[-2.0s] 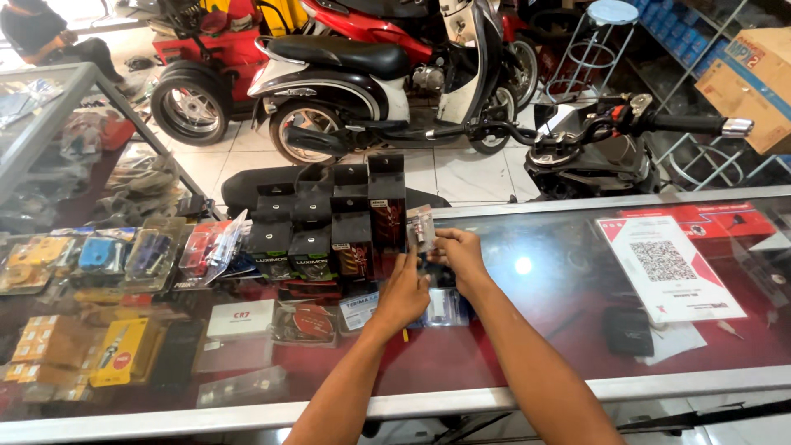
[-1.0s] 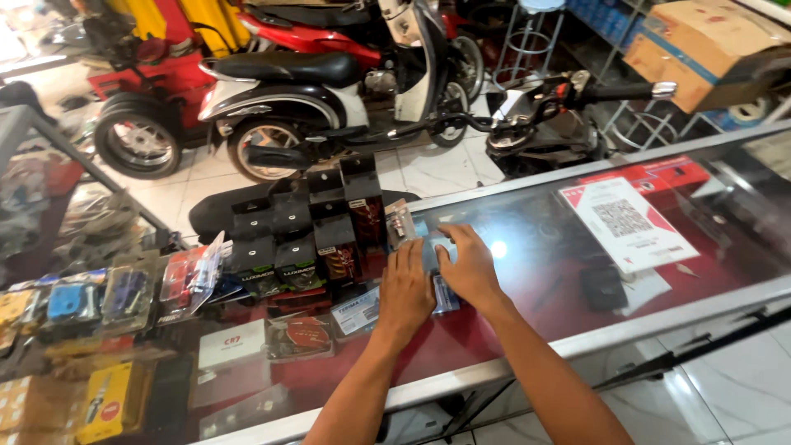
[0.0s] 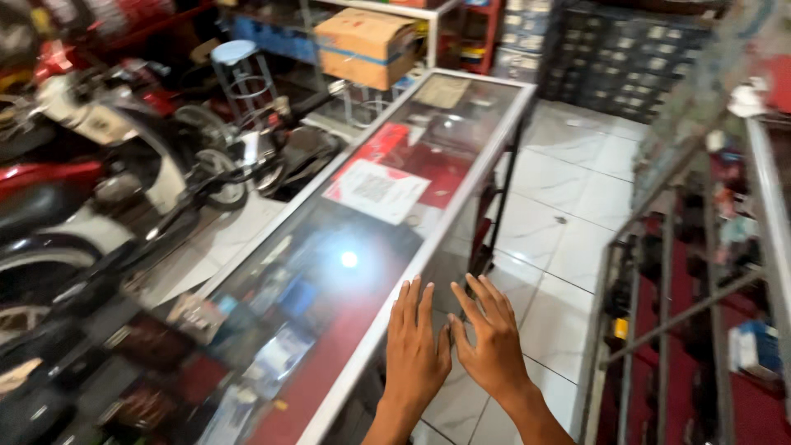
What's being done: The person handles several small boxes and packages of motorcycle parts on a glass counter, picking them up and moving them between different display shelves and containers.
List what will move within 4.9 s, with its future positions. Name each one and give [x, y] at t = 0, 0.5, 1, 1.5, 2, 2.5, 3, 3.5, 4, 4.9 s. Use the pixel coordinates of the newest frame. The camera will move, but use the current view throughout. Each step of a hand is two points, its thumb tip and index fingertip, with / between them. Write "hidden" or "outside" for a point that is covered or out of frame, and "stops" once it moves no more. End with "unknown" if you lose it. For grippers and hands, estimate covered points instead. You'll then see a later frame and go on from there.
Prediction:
green LED bulb blister pack: hidden hidden outside outside outside outside outside outside outside [700, 304]
left hand: [444, 325]/[428, 285] [620, 306]/[620, 264] outside outside outside outside outside outside outside [722, 261]/[723, 288]
right hand: [452, 318]/[455, 284] [643, 306]/[659, 278] outside outside outside outside outside outside outside [790, 302]/[772, 287]

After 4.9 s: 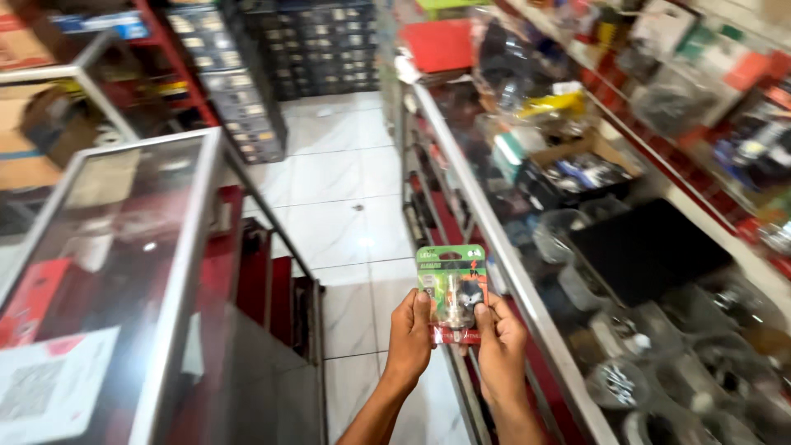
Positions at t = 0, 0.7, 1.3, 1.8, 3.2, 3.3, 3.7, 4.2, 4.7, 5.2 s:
green LED bulb blister pack: [452, 294] [234, 390] outside outside outside outside outside outside outside outside
left hand: [424, 291]/[438, 312] [179, 425]/[212, 429] outside outside outside outside outside outside outside outside
right hand: [481, 303]/[467, 292] [240, 400]/[228, 391] outside outside outside outside outside outside outside outside

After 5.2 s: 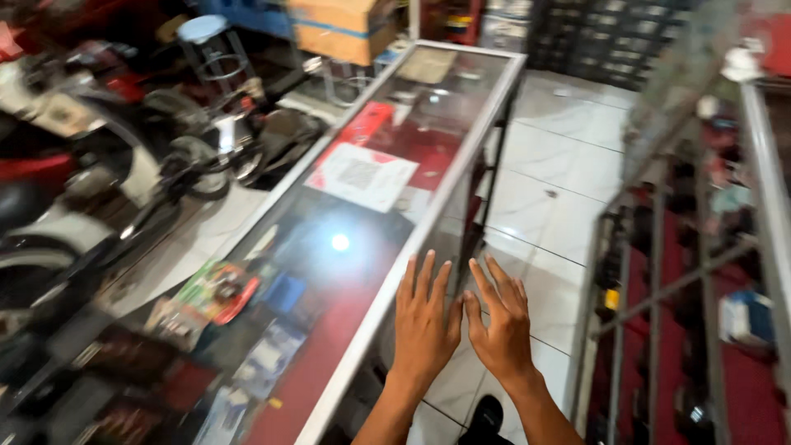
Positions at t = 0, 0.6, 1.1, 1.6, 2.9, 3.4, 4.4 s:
left hand: [457, 299]/[446, 263] [667, 309]/[670, 271] outside outside outside outside outside
right hand: [468, 294]/[472, 261] [677, 313]/[704, 283] outside outside outside outside outside

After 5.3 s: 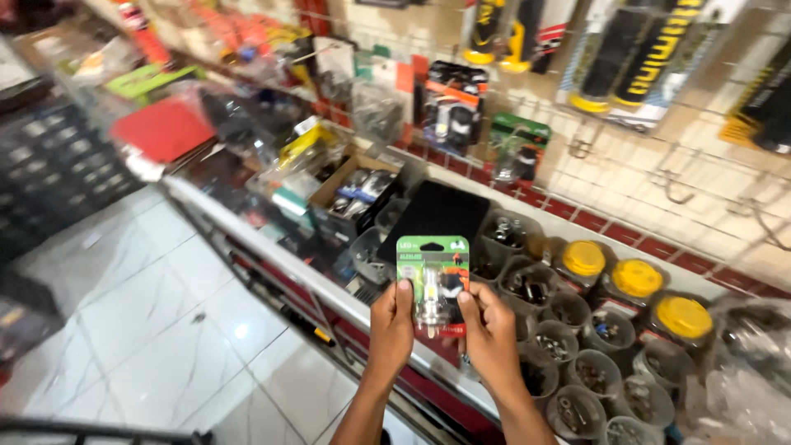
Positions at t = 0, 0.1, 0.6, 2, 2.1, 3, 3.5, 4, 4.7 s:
green LED bulb blister pack: [433, 286] [419, 307] [294, 422] outside hidden hidden hidden hidden hidden
left hand: [403, 280]/[425, 294] [386, 311]/[411, 322] outside unknown
right hand: [461, 293]/[449, 291] [449, 315]/[434, 311] [323, 424]/outside outside outside unknown

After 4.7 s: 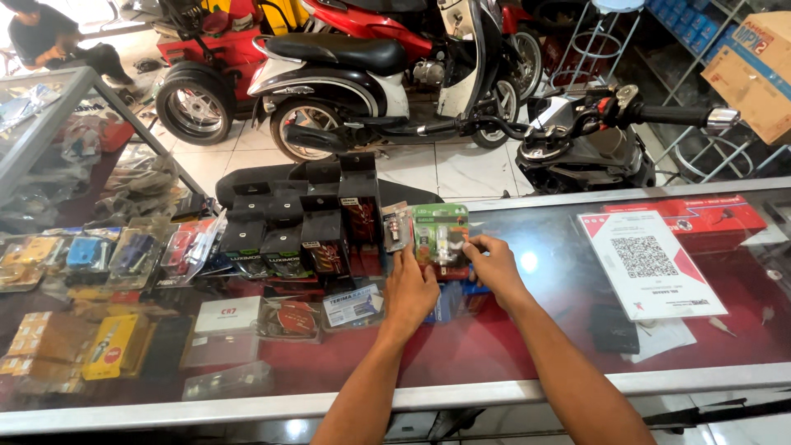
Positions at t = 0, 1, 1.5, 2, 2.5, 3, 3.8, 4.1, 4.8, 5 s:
green LED bulb blister pack: [441, 242] [440, 259] stops
left hand: [430, 267]/[407, 241] [430, 273]/[415, 241] [505, 369]/[511, 323] outside outside outside unknown
right hand: [464, 246]/[461, 247] [486, 267]/[489, 252] [537, 383]/[556, 357] outside outside outside unknown

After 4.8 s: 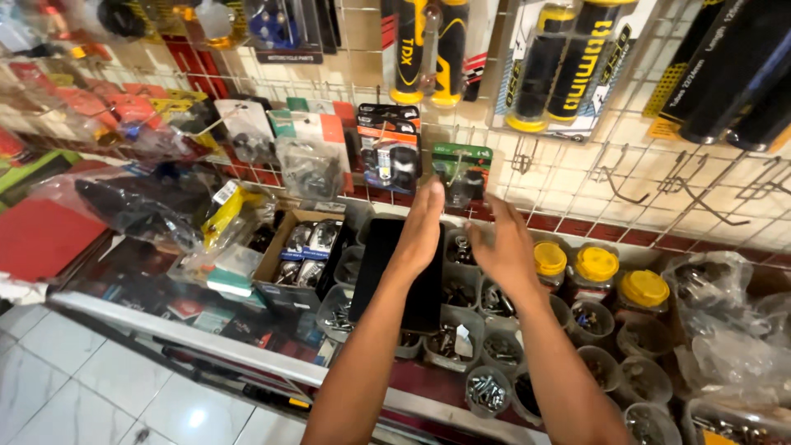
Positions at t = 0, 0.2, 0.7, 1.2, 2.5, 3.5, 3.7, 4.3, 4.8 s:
dark green LED bulb blister pack: [460, 176] [460, 176] [459, 200] [458, 219] [447, 382] outside outside hidden hidden
left hand: [435, 186]/[439, 173] [440, 183]/[439, 165] [463, 186]/[452, 172] [465, 183]/[460, 183] [443, 426]/[468, 416] outside outside unknown
right hand: [469, 224]/[487, 191] [463, 215]/[499, 178] [464, 221]/[485, 182] [482, 223]/[475, 203] [497, 396]/[473, 389] outside outside unknown

